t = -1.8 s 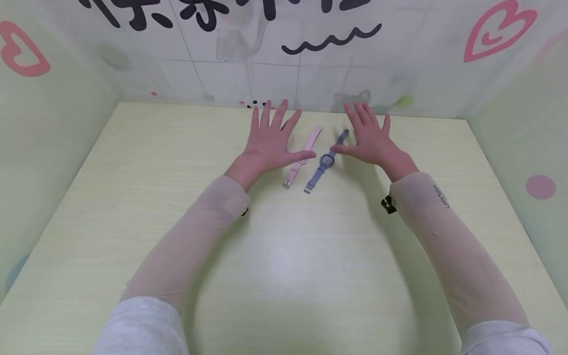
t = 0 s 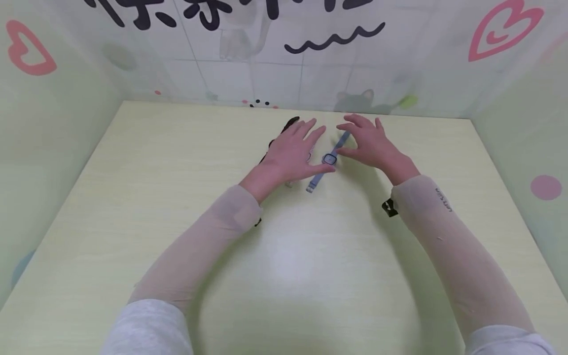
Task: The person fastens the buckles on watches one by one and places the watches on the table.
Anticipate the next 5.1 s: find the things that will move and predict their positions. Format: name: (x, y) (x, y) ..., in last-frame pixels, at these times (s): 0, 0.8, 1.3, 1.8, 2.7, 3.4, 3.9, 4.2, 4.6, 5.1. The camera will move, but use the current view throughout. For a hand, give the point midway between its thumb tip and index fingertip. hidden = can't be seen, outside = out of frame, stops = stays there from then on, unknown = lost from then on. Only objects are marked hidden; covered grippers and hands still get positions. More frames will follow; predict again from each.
blue wristwatch: (329, 159) (329, 159) (329, 159) (329, 159) (330, 160) (333, 168) (337, 172) (338, 174) (340, 171) (338, 169)
left hand: (321, 148) (326, 158) (327, 163) (323, 170) (314, 177) (311, 182) (312, 185) (312, 185) (312, 180) (308, 176)
right hand: (330, 140) (329, 147) (330, 150) (329, 153) (328, 158) (332, 162) (338, 166) stops

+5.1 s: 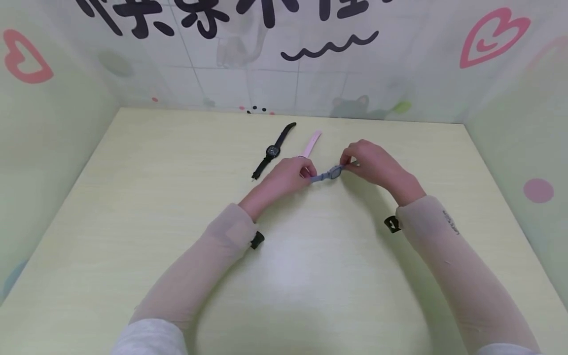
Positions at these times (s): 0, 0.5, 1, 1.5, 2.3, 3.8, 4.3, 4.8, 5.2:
blue wristwatch: (335, 173) (332, 171) (328, 171) (327, 170) (326, 160) (327, 144) stops
left hand: (306, 180) (302, 177) (298, 175) (296, 170) (296, 158) (296, 149) (294, 148) stops
right hand: (336, 169) (335, 168) (333, 170) (330, 167) (328, 156) (332, 137) (338, 138) (339, 127) (333, 132)

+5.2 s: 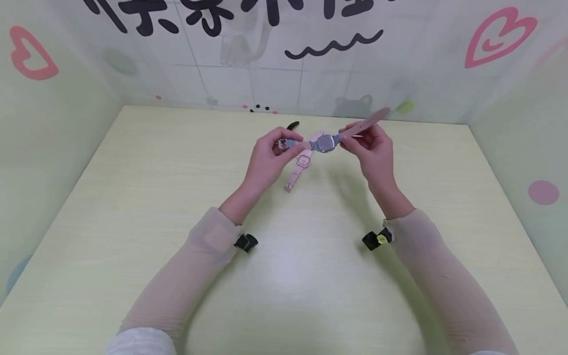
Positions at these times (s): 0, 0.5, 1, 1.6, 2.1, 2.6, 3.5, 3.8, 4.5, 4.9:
blue wristwatch: (326, 143) (326, 145) (326, 145) (325, 148) (324, 149) (322, 151) (320, 153) stops
left hand: (295, 144) (292, 143) (288, 140) (287, 136) (284, 131) stops
right hand: (337, 131) (337, 133) (338, 134) (337, 135) (339, 134) (339, 134) (335, 137) (335, 136) (329, 139) (328, 140)

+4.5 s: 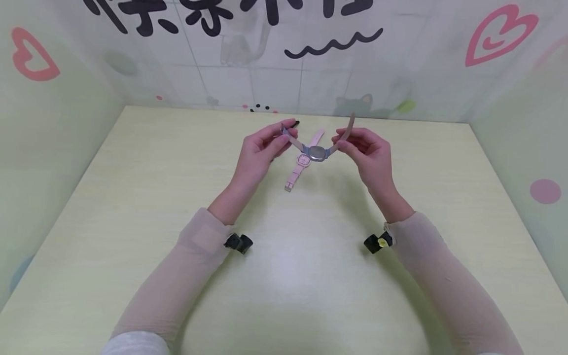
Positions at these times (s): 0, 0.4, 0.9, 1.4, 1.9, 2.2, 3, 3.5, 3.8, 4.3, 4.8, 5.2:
right hand: (329, 138) (327, 139) (329, 138) (328, 140) (325, 142) (324, 142) (322, 143) (319, 145) (319, 146) (317, 145) stops

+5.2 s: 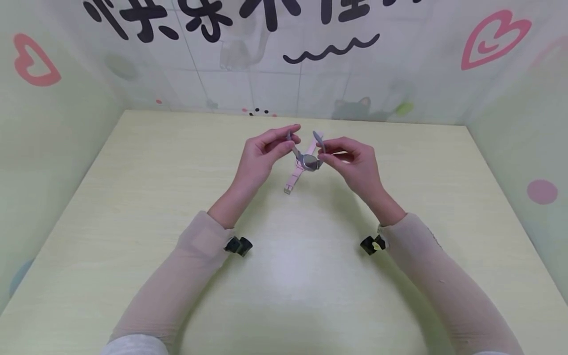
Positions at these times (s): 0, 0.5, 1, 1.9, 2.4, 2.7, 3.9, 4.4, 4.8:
blue wristwatch: (310, 163) (310, 165) (312, 169) (311, 174) (309, 175) (309, 174) (304, 172) stops
left hand: (288, 135) (290, 138) (295, 142) (297, 150) stops
right hand: (312, 151) (308, 155) (304, 159) (301, 163) (301, 163) (302, 162) (300, 160) (301, 162) (300, 158)

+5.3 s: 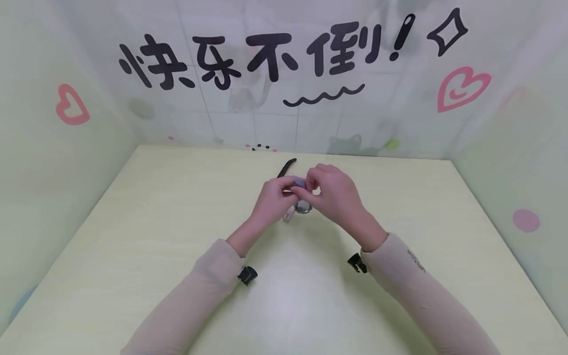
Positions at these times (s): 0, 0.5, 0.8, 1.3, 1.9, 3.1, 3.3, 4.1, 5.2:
right hand: (296, 191) (303, 189) (304, 188) (304, 180) (309, 178) (313, 172) (312, 173) (312, 175) (309, 179)

